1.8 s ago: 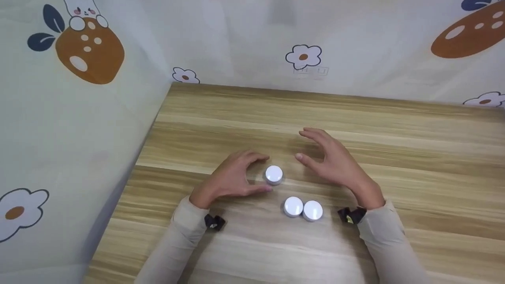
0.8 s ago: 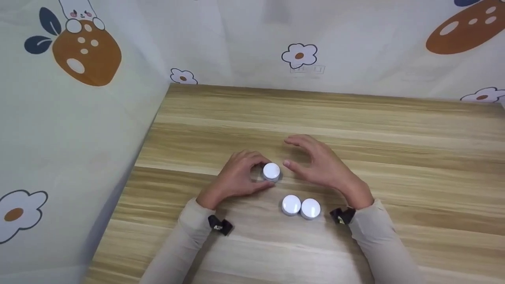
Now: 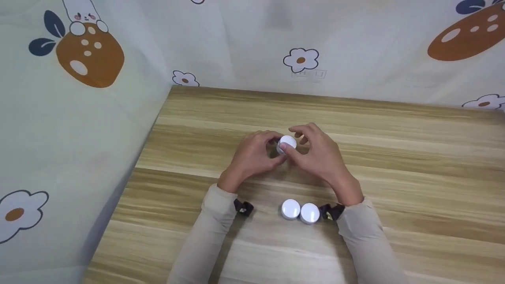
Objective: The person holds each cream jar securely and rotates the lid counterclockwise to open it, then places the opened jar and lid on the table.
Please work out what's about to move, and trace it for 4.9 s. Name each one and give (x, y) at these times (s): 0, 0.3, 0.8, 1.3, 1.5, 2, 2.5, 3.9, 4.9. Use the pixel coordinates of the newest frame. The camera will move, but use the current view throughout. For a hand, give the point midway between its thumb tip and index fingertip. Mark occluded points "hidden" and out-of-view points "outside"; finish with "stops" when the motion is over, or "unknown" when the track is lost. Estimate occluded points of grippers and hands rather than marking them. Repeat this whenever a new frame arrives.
right hand: (283, 141) (288, 142) (292, 144) (292, 143) (292, 144) (293, 141) (292, 145) stops

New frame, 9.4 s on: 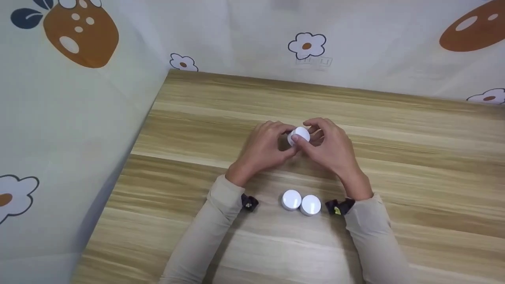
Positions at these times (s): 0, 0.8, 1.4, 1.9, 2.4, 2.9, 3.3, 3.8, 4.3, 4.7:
small white cream jar: (295, 139) (295, 139) (291, 137) (287, 137) (285, 138) (285, 133) (282, 129) (281, 122) stops
round white jar lid: (301, 135) (300, 135) (302, 132) (303, 134) (302, 138) (300, 135) (298, 132) (296, 124) (294, 121) (294, 120)
left hand: (295, 141) (294, 140) (292, 140) (285, 139) (284, 139) (280, 131) (278, 129) (277, 126) (276, 123) (273, 121)

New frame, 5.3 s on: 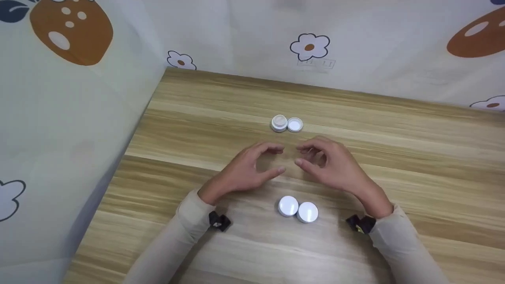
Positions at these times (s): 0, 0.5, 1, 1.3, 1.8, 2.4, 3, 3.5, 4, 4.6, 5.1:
small white cream jar: (287, 208) (287, 208) (287, 208) (288, 209) (289, 196) (294, 178) (298, 164) (298, 162) (298, 164) stops
round white jar lid: (288, 205) (288, 205) (288, 205) (288, 205) (291, 193) (296, 174) (301, 160) (301, 158) (301, 160) stops
left hand: (280, 160) (283, 200) (286, 207) (286, 209) (287, 197) (290, 180) (295, 166) (294, 164) (296, 166) stops
right hand: (294, 159) (284, 196) (284, 208) (283, 208) (285, 197) (289, 179) (293, 165) stops

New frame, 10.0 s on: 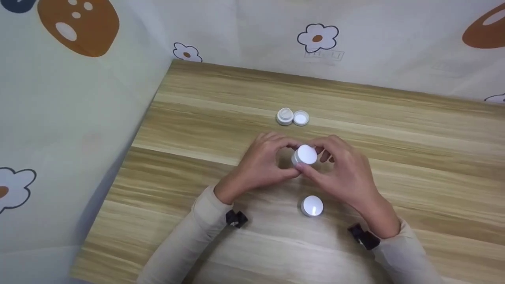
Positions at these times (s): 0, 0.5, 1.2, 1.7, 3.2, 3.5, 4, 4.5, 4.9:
small white cream jar: (302, 159) (301, 158) (302, 160) (302, 160) (300, 157) (297, 155) (291, 148) (284, 141) (285, 135)
round white jar lid: (307, 155) (305, 154) (307, 155) (307, 156) (312, 151) (316, 148) (314, 147) (308, 141) (304, 133)
left hand: (300, 161) (300, 159) (300, 161) (300, 162) (300, 158) (297, 157) (289, 152) (283, 145) (281, 138)
right hand: (300, 160) (301, 153) (300, 159) (300, 155) (304, 153) (308, 150) (309, 150) (306, 146) (302, 140)

